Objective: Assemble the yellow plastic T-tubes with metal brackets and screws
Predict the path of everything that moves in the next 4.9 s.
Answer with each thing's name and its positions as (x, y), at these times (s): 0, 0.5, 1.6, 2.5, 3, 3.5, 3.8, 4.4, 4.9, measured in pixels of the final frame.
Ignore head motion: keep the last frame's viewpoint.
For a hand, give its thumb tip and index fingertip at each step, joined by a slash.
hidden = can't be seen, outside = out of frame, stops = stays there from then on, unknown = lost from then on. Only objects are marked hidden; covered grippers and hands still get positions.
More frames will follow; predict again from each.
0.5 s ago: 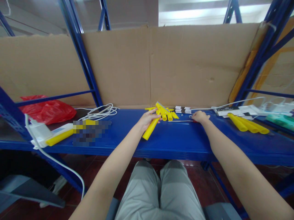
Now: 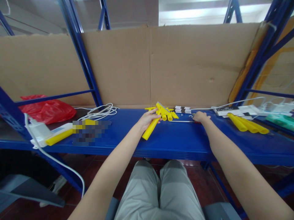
yellow plastic T-tube: (153, 125) (153, 125) (158, 129) (158, 129) (158, 129) (158, 129) (158, 129) (157, 127) (152, 123)
left hand: (160, 117)/(159, 108) (160, 117)/(159, 108) (166, 124)/(167, 117) (166, 124)/(168, 117) (166, 124)/(168, 117) (166, 123)/(168, 116) (165, 124)/(168, 116) (165, 121)/(166, 112) (157, 114)/(155, 107)

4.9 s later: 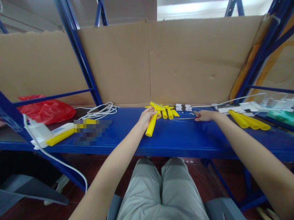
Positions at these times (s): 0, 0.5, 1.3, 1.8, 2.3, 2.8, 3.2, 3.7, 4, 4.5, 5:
red-handled screwdriver: (194, 119) (198, 120) (201, 109) (202, 113) (200, 115) (199, 115) (199, 115) (199, 115) (202, 115) hidden (197, 118)
left hand: (158, 113)/(156, 105) (157, 114)/(156, 106) (159, 117)/(159, 110) (160, 117)/(160, 111) (160, 117)/(159, 110) (160, 117)/(159, 109) (161, 117)/(159, 110) (161, 117)/(159, 110) (162, 117)/(159, 109) (160, 118)/(159, 108) (158, 118)/(157, 108)
right hand: (193, 121)/(198, 120) (194, 121)/(197, 122) (192, 114)/(195, 115) (188, 117)/(192, 118) (187, 118)/(191, 118) (187, 118)/(191, 119) (188, 118)/(191, 118) (187, 118)/(191, 118) (188, 118)/(191, 119) (189, 118)/(192, 120) (185, 120)/(192, 118)

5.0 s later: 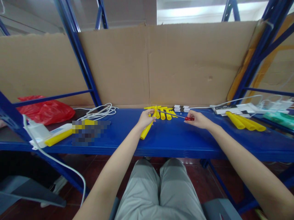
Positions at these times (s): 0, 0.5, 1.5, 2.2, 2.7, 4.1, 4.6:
right hand: (183, 121)/(189, 119) (185, 119)/(185, 117) (184, 119)/(183, 117) stops

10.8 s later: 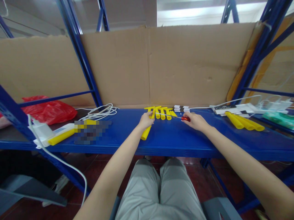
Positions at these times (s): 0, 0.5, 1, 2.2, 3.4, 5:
yellow plastic T-tube: (148, 126) (148, 127) (148, 127) (148, 127) (151, 126) (155, 128)
red-handled screwdriver: (181, 118) (181, 118) (181, 118) (184, 120) (188, 122) (196, 122)
left hand: (153, 120)/(154, 112) (154, 120)/(154, 112) (154, 120)/(155, 112) (153, 119)/(153, 112) (156, 122)/(155, 112) (150, 112)/(150, 110)
right hand: (183, 119)/(183, 119) (182, 120)/(184, 121) (182, 120)/(184, 121) (185, 121)/(186, 121) (189, 125)/(189, 124) (199, 123)/(198, 122)

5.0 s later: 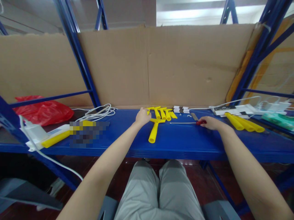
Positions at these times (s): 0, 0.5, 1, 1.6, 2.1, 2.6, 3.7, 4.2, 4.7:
red-handled screwdriver: (196, 123) (201, 122) (202, 121) stops
black and white card sleeve: hidden hidden hidden hidden hidden hidden (191, 93) (186, 98) (182, 101)
left hand: (149, 113)/(149, 111) (142, 114)/(145, 112) (145, 115)/(147, 114) (145, 116)/(149, 115) (148, 115)/(151, 114) (148, 116)/(152, 114) (146, 115)/(149, 114) (150, 117)/(150, 121) (160, 126)/(152, 130)
right hand: (198, 124)/(197, 123) (206, 122)/(202, 121) (206, 121)/(201, 119) (186, 105)/(188, 105) unknown

